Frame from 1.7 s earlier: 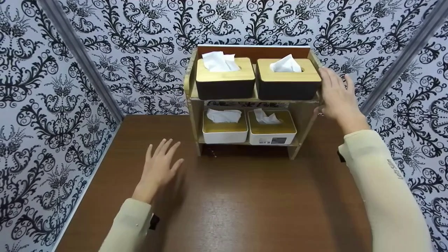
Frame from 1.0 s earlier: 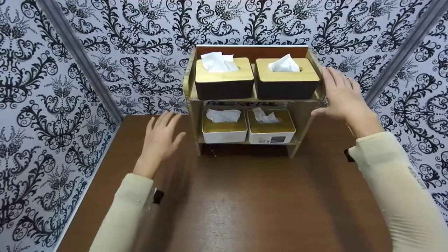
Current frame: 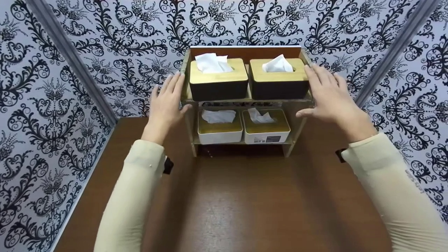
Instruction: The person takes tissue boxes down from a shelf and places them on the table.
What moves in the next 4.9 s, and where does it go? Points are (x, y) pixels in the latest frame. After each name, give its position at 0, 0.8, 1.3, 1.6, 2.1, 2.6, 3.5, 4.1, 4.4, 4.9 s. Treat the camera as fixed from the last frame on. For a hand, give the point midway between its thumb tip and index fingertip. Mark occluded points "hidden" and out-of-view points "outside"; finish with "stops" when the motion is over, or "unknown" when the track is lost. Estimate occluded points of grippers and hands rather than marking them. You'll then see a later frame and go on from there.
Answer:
right hand: (301, 92) (293, 93) (287, 89) (285, 82) (281, 74) (267, 71) (265, 78) stops

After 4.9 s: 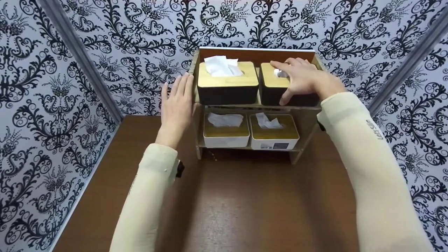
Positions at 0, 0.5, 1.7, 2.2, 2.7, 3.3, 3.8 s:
black tissue box with wooden lid: (291, 83) (291, 85) (302, 90) (300, 105) (299, 123) (294, 146) (292, 159)
right hand: (277, 84) (276, 84) (286, 94) (288, 111) (288, 131) (287, 154) (283, 168)

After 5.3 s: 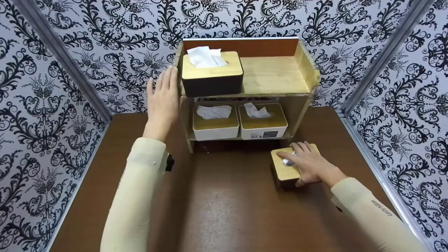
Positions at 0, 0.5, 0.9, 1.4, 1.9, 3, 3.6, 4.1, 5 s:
black tissue box with wooden lid: (296, 165) (307, 166) (314, 167) (321, 167) (325, 166) (336, 170) (338, 172) stops
right hand: (288, 171) (299, 173) (306, 173) (312, 172) (318, 171) (332, 173) (335, 175) (328, 176) (295, 166)

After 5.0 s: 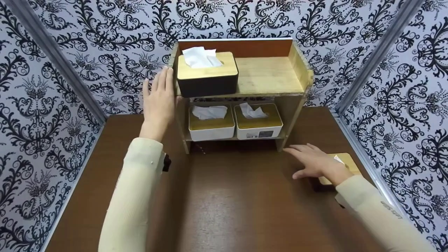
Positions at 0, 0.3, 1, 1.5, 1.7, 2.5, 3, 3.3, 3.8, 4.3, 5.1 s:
right hand: (290, 165) (276, 167) (247, 147) (236, 116) (233, 104) (223, 68) (213, 72) (205, 73) stops

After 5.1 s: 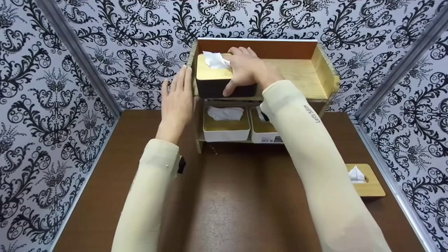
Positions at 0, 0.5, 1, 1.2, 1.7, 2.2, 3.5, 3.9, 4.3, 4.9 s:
black tissue box with wooden lid: (227, 75) (227, 75) (234, 75) (238, 76) (246, 83) (253, 95) (255, 142) (254, 155) (257, 165) (270, 176)
right hand: (222, 77) (222, 77) (227, 77) (230, 78) (240, 87) (249, 99) (255, 148) (256, 160) (258, 171) (269, 180)

